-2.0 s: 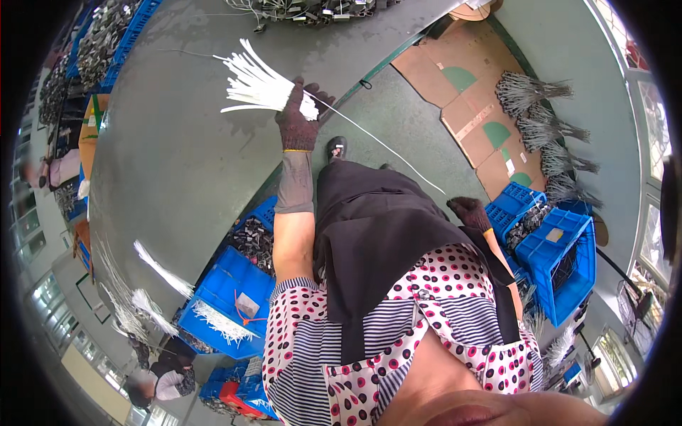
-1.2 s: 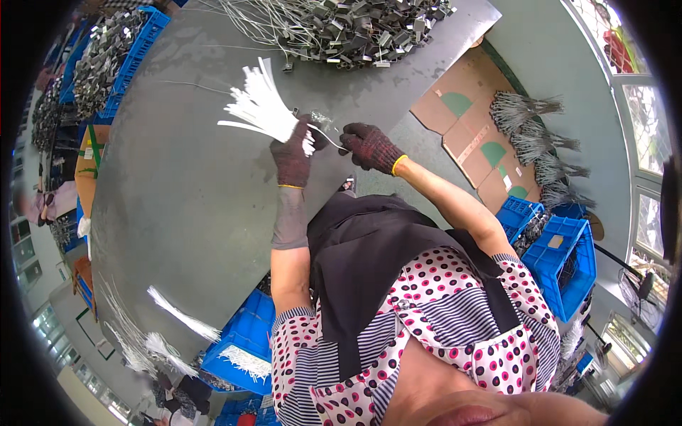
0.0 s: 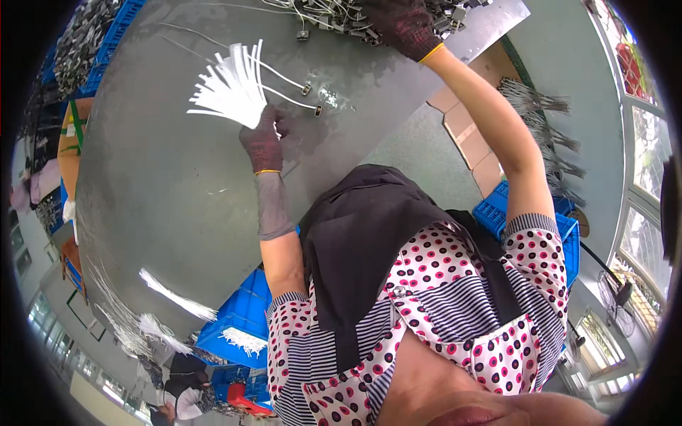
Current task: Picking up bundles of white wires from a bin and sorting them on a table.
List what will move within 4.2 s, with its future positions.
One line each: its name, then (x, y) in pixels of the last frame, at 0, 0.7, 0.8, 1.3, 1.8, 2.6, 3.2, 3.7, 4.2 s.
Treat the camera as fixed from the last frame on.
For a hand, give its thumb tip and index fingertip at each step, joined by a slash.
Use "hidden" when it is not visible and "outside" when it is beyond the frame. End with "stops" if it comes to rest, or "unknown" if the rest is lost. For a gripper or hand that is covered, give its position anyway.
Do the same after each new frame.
bundle of white sleeves: (239, 96) (300, 83) (318, 68) (297, 67) (275, 87) (306, 99) (257, 76) (314, 70) (297, 82)
white wire with dark block: hidden (346, 74) (363, 79) (405, 142) (404, 158) (401, 163) (379, 156) (372, 117) (327, 100)
left hand: (273, 106)/(273, 104) (334, 109)/(333, 99) (355, 96)/(358, 88) (331, 70)/(339, 71) (308, 86)/(313, 81) (341, 115)/(344, 109) (293, 80)/(293, 81) (347, 97)/(347, 91) (335, 105)/(335, 98)
right hand: (382, 17)/(372, 4) (369, 97)/(361, 88) (387, 115)/(382, 106) (443, 214)/(441, 211) (450, 214)/(449, 207) (439, 189)/(437, 185) (409, 188)/(402, 183) (369, 90)/(352, 98) (337, 76)/(320, 98)

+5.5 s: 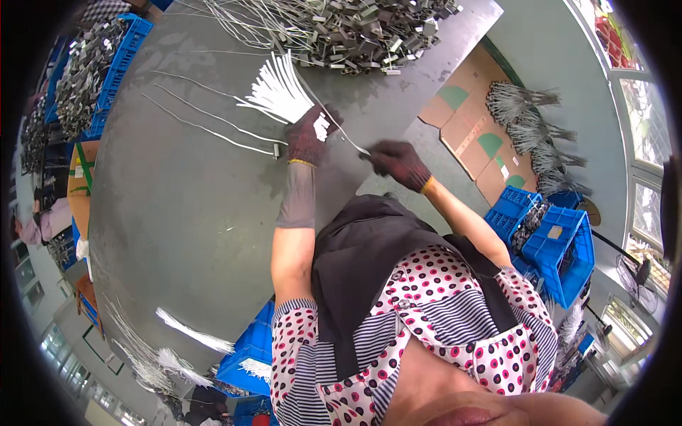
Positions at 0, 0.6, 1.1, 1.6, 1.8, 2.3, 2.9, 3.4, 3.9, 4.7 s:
bundle of white sleeves: (288, 98) (252, 111) (246, 121) (210, 138) (229, 131) (298, 106) (234, 133) (271, 181) (383, 106) (296, 117)
white wire with dark block: (328, 115) (355, 149) (352, 157) (333, 157) (331, 154) (264, 98) (246, 106) stops
white wire with dark block: hidden hidden hidden hidden hidden hidden hidden (413, 78) (441, 151) (412, 156)
left hand: (319, 111)/(321, 109) (283, 99)/(288, 97) (283, 113)/(283, 109) (235, 121)/(239, 117) (262, 117)/(266, 114) (339, 132)/(335, 121) (268, 139)/(270, 146) (321, 187)/(317, 172) (419, 133)/(416, 122) (335, 107)/(331, 98)
right hand: (372, 155)/(369, 159) (443, 228)/(445, 231) (436, 209)/(439, 213) (442, 208)/(445, 211) (430, 200)/(432, 202) (325, 102)/(329, 104) (375, 38)/(385, 38) (402, 80)/(404, 74) (458, 219)/(453, 213) (471, 240)/(466, 236)

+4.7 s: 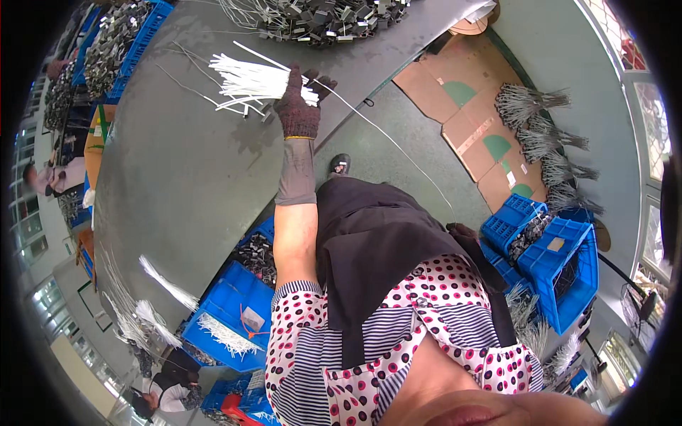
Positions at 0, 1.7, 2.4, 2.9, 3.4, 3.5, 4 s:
bundle of white sleeves: (262, 81) (262, 72) (237, 77) (323, 53) (253, 65) (250, 66) (310, 82)
white wire with dark block: (352, 109) (294, 83) (226, 60) stops
white wire with dark block: hidden hidden hidden (357, 82) (349, 111) (345, 107) (344, 110)
left hand: (294, 71)/(296, 66) (300, 82)/(303, 85) (268, 88)/(269, 90) (349, 74)/(351, 72) (303, 59)/(308, 54) (297, 58)/(302, 52) (340, 101)/(342, 97)
right hand: (453, 232)/(448, 228) (317, 70)/(314, 76) (324, 6)/(340, 9) (397, 163)/(394, 163) (431, 228)/(431, 233) (434, 230)/(434, 234) (384, 139)/(388, 135)

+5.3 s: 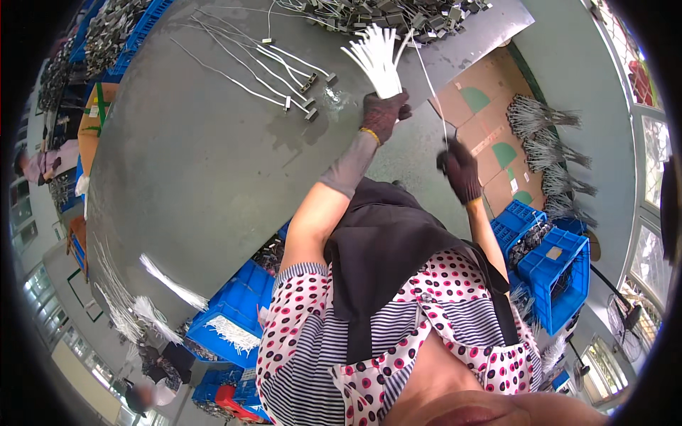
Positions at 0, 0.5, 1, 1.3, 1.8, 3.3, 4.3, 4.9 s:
bundle of white sleeves: (382, 67) (338, 58) (319, 79) (315, 87) (273, 74) (314, 49) (325, 71) (310, 53)
white wire with dark block: (428, 80) (404, 116) (391, 125) (371, 124) (289, 53) hidden hidden hidden
white wire with dark block: hidden hidden hidden hidden hidden (389, 114) (368, 104) (286, 57)
left hand: (407, 94)/(405, 95) (383, 70)/(388, 73) (363, 90)/(364, 86) (359, 105)/(360, 105) (314, 98)/(311, 93) (360, 81)/(359, 61) (364, 101)/(364, 90) (346, 89)/(345, 81)
right hand: (446, 154)/(445, 143) (450, 239)/(448, 241) (451, 209)/(450, 209) (395, 147)/(393, 143) (294, 76)/(307, 69) (438, 223)/(439, 229) (420, 146)/(419, 145) (367, 16)/(390, 7)

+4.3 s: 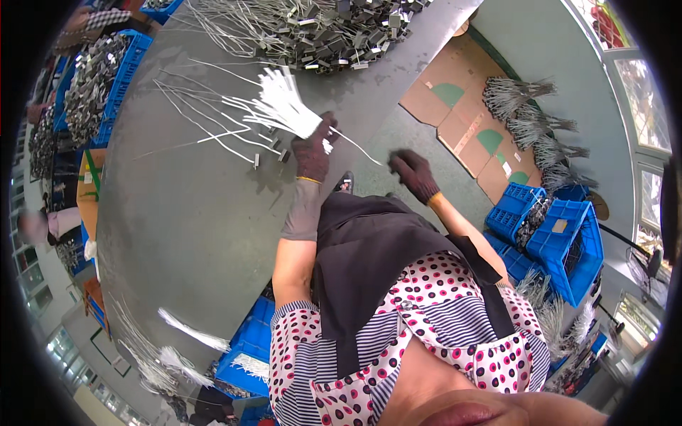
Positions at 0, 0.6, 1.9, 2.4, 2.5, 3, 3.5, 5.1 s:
bundle of white sleeves: (289, 109) (271, 95) (282, 98) (310, 116) (328, 118) (262, 107) (240, 117) (239, 127)
white wire with dark block: (336, 131) (250, 104) hidden hidden hidden hidden hidden hidden
white wire with dark block: hidden hidden (385, 143) (360, 138) (364, 136) (298, 94) (297, 124) (243, 98)
left hand: (331, 129)/(329, 118) (311, 122)/(309, 114) (319, 93)/(328, 93) (344, 127)/(350, 122) (359, 133)/(364, 128) (296, 110)/(303, 112) (270, 110)/(277, 108) (280, 132)/(280, 133)
right hand: (395, 160)/(395, 159) (312, 48)/(333, 32) (456, 248)/(459, 247) (430, 194)/(429, 182) (413, 177)/(411, 163) (349, 147)/(345, 141) (366, 150)/(361, 153) (302, 58)/(302, 48)

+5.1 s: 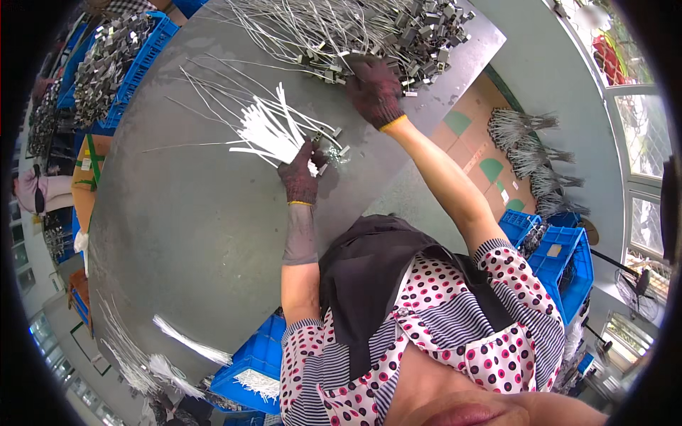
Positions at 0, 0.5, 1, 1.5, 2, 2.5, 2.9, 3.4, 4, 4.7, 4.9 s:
bundle of white sleeves: (275, 136) (323, 122) (290, 128) (272, 149) (352, 127) (290, 119) (298, 129) (358, 119) (344, 127) (351, 149) (359, 139)
white wire with dark block: hidden (377, 156) (384, 168) (367, 173) (322, 121) hidden hidden hidden hidden hidden hidden
white wire with dark block: hidden hidden hidden hidden hidden hidden hidden (387, 90) (407, 180) (390, 177) (317, 112)
left hand: (318, 147)/(316, 148) (355, 131)/(358, 134) (321, 119)/(326, 117) (301, 139)/(304, 135) (387, 152)/(385, 146) (318, 140)/(315, 149) (332, 139)/(335, 140) (389, 137)/(387, 136) (374, 133)/(375, 129) (386, 168)/(385, 163) (385, 166)/(382, 167)
right hand: (350, 76)/(352, 66) (433, 224)/(429, 229) (457, 252)/(459, 261) (457, 245)/(459, 252) (385, 133)/(386, 125) (361, 52)/(373, 40) (353, 60)/(361, 51) (417, 132)/(414, 119) (460, 261)/(462, 267) (426, 204)/(425, 201) (384, 151)/(387, 149)

